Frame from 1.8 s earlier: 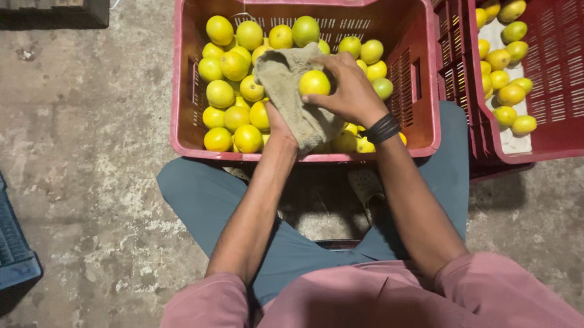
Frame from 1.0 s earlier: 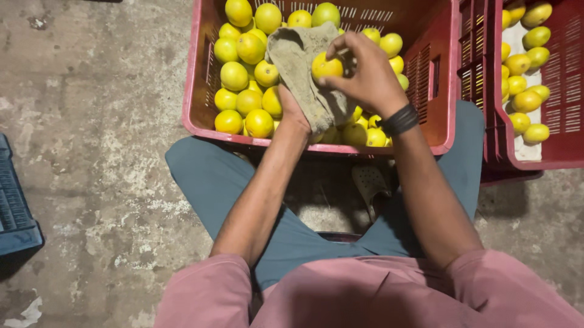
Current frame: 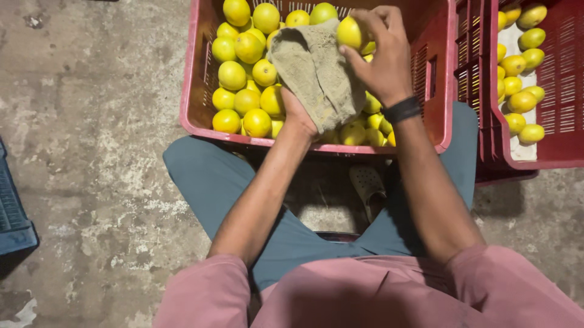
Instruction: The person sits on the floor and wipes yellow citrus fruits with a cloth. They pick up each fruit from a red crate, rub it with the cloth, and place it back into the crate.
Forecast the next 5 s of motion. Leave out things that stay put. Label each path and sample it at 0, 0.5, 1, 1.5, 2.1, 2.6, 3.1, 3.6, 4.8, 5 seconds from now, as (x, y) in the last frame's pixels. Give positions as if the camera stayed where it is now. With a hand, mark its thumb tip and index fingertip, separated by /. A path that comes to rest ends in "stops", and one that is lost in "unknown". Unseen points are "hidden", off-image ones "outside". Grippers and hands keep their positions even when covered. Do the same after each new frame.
grey-beige cloth: (316, 73) (304, 70) (304, 69) (309, 64) (284, 55) (299, 55) (303, 75) (303, 75) (308, 61) (312, 60)
yellow citrus fruit: (350, 33) (332, 77) (328, 72) (454, 23) hidden hidden hidden hidden hidden hidden
yellow citrus fruit: (352, 134) (352, 134) (352, 134) (352, 134) (356, 134) (380, 80) (329, 48) (330, 60) (315, 84) (314, 76)
left hand: (291, 67)/(322, 54) (289, 63)/(316, 50) (287, 61)/(320, 49) (271, 57)/(308, 40) (247, 53)/(284, 31) (266, 56)/(298, 37) (282, 59)/(314, 45) (287, 64)/(318, 52) (282, 62)/(321, 55) (279, 59)/(318, 54)
right hand: (343, 50)/(355, 15) (328, 95)/(342, 56) (331, 90)/(336, 51) (451, 47)/(470, 14) (354, 137)/(358, 120) (373, 92)/(383, 63) (320, 81)/(331, 36) (324, 70)/(326, 40) (319, 105)/(325, 66) (327, 82)/(331, 58)

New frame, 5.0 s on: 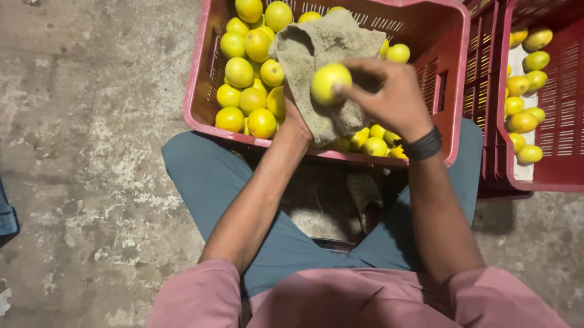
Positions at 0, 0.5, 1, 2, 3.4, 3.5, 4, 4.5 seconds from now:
yellow citrus fruit: (331, 84) (343, 99) (343, 83) (337, 73) (340, 88) (346, 71) (341, 99) (359, 69)
left hand: (290, 60)/(331, 58) (309, 69)/(344, 66) (306, 63)/(341, 60) (298, 60)/(334, 52) (301, 65)/(333, 58) (298, 65)/(332, 54) (298, 64)/(337, 57) (305, 60)/(333, 54)
right hand: (339, 89)/(345, 65) (337, 116)/(339, 78) (333, 106)/(343, 65) (355, 67)/(356, 50) (330, 101)/(344, 51) (354, 65)/(370, 26) (325, 111)/(335, 80) (333, 79)/(357, 45)

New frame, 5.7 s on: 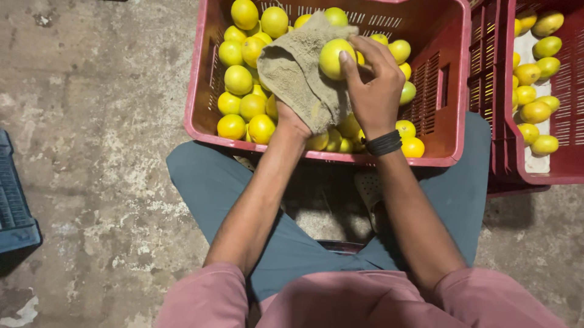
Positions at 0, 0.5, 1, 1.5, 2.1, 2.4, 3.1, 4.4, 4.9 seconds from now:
grey-beige cloth: (306, 73) (317, 66) (316, 76) (276, 58) (266, 55) (271, 60) (305, 83) (316, 82) (311, 82)
yellow citrus fruit: (337, 58) (327, 97) (325, 113) (546, 74) hidden hidden hidden hidden hidden
yellow citrus fruit: (317, 140) (317, 140) (317, 140) (317, 140) (310, 134) (330, 111) (336, 84) (347, 83) (349, 74)
left hand: (284, 67)/(315, 55) (304, 66)/(338, 61) (291, 73)/(327, 62) (251, 57)/(281, 37) (240, 61)/(266, 41) (239, 64)/(268, 43) (284, 80)/(314, 67) (299, 86)/(327, 74) (295, 82)/(323, 68)
right hand: (344, 56)/(354, 36) (329, 87)/(334, 88) (333, 121)/(328, 99) (518, 72)/(492, 53) (308, 147)/(305, 124) (327, 121)/(330, 97) (328, 107)/(345, 70) (349, 94)/(361, 62) (332, 101)/(349, 63)

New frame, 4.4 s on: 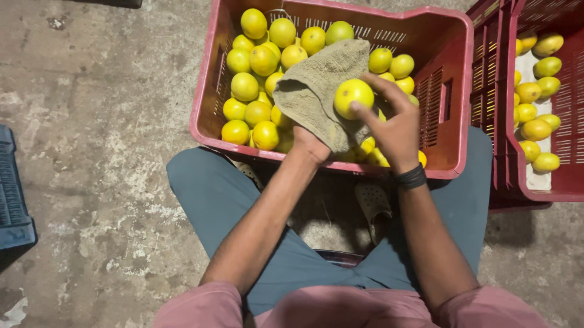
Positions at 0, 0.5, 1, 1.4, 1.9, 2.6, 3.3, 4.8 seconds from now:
grey-beige cloth: (319, 91) (315, 92) (318, 84) (311, 81) (322, 85) (325, 87) (317, 92) (329, 92)
yellow citrus fruit: (353, 98) (353, 92) (326, 119) (345, 74) (335, 106) (335, 111) (334, 110) (334, 119)
left hand: (302, 95)/(331, 83) (299, 91)/(327, 78) (289, 94)/(323, 79) (296, 84)/(321, 67) (303, 90)/(334, 80) (308, 94)/(336, 82) (306, 98)/(333, 88) (309, 93)/(341, 84)
right hand: (353, 105)/(365, 75) (336, 112)/(354, 75) (327, 135)/(337, 95) (334, 102)/(356, 62) (334, 99)/(348, 84) (340, 122)/(339, 85) (333, 133)/(347, 89) (341, 124)/(343, 95)

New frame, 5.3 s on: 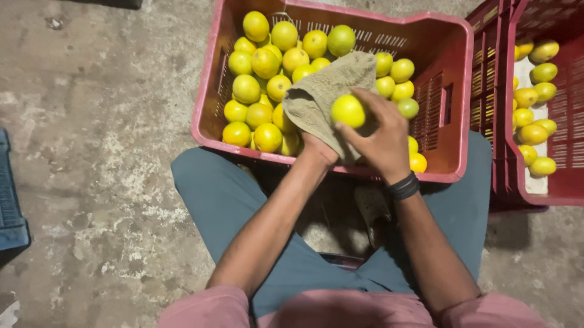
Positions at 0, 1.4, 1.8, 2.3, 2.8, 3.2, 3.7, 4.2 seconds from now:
grey-beige cloth: (327, 98) (331, 97) (333, 102) (340, 93) (282, 70) (284, 74) (299, 84) (312, 85)
yellow citrus fruit: (349, 112) (352, 112) (354, 107) (360, 150) (557, 108) (534, 81) stops
yellow-green citrus fruit: hidden hidden hidden hidden (346, 101) (346, 101) (380, 56) (325, 120)
left hand: (304, 98)/(333, 84) (313, 92)/(340, 81) (310, 95)/(342, 85) (313, 92)/(348, 82) (238, 72)/(284, 47) (238, 79)/(270, 52) (264, 80)/(296, 60) (293, 84)/(322, 70)
right hand: (338, 127)/(352, 89) (350, 118)/(366, 86) (385, 95)/(384, 87) (371, 150)/(369, 119) (570, 111)/(554, 103) (363, 104)/(362, 74) (369, 72)/(377, 45) (331, 127)/(324, 99)

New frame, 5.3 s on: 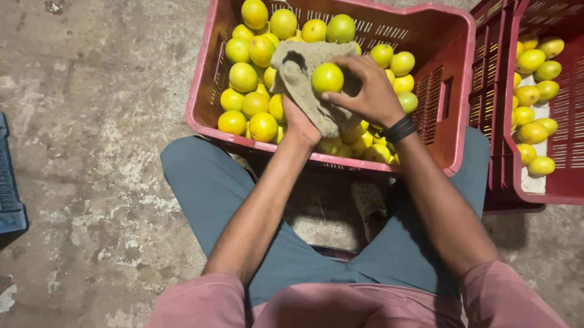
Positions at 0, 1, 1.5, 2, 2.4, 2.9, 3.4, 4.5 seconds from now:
grey-beige cloth: (308, 80) (310, 74) (315, 79) (310, 77) (314, 60) (323, 72) (313, 64) (317, 70)
yellow-green citrus fruit: (328, 79) (334, 85) (340, 78) (341, 61) (335, 94) (404, 36) (422, 30) (365, 63)
left hand: (290, 73)/(316, 60) (294, 70)/(323, 55) (295, 72)/(320, 56) (292, 71)/(319, 54) (290, 69)/(316, 51) (290, 72)/(322, 55) (254, 65)/(294, 46) (272, 66)/(311, 51)
right hand: (326, 98)/(333, 64) (341, 91)/(338, 61) (336, 93)/(340, 62) (341, 86)/(353, 47) (331, 116)/(329, 75) (396, 50)/(426, 22) (408, 36)/(444, 9) (366, 72)/(375, 38)

